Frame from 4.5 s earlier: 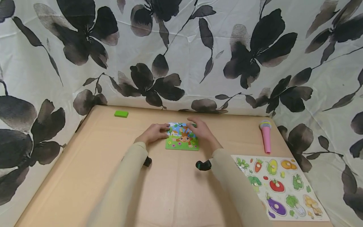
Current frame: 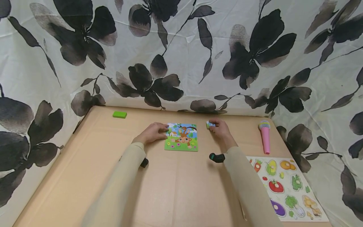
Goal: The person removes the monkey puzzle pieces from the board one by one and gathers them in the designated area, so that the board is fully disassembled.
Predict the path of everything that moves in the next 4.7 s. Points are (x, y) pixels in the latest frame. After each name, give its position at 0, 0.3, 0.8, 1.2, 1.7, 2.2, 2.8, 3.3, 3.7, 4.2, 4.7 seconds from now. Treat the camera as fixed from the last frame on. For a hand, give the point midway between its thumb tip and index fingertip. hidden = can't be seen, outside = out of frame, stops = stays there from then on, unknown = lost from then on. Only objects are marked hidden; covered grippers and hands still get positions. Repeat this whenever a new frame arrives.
right hand: (209, 124) (208, 125) (206, 124) (206, 125) (206, 126) (205, 126) (194, 122) (182, 127) (181, 128) (177, 130) (176, 130)

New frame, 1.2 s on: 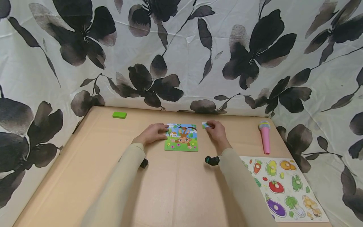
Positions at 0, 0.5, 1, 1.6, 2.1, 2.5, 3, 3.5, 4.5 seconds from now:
right hand: (206, 125) (206, 126) (205, 126) (194, 122) (182, 127) (181, 128) (177, 130) stops

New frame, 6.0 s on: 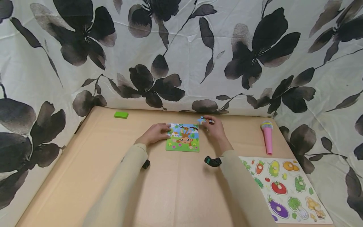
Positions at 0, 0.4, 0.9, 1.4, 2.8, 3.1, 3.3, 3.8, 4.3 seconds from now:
blue puzzle piece with monkey tail: (203, 120) (215, 121) (219, 126) stops
right hand: (202, 120) (216, 120) (221, 125) (221, 125) (217, 122) (201, 123) (194, 126) (190, 130) (188, 133)

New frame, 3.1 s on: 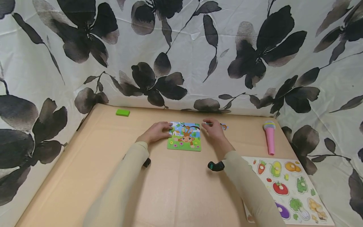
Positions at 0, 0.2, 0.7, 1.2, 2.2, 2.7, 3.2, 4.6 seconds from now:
right hand: (203, 122) (195, 125) (192, 129) (190, 132) (190, 132) (189, 131) (191, 129) (197, 125)

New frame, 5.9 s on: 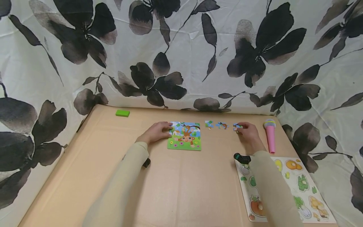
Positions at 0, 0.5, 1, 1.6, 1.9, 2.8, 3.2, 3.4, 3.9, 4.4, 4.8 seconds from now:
right hand: (237, 127) (236, 126) (236, 127) (227, 122) (201, 124) (180, 131) (176, 134) stops

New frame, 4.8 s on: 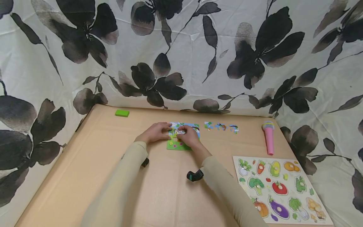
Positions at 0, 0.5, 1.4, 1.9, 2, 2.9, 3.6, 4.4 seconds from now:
puzzle piece with white lettering: (178, 132) (196, 131) (210, 133) stops
right hand: (176, 133) (193, 130) (210, 133) (210, 134) (210, 134) (209, 135) (195, 130) (185, 133)

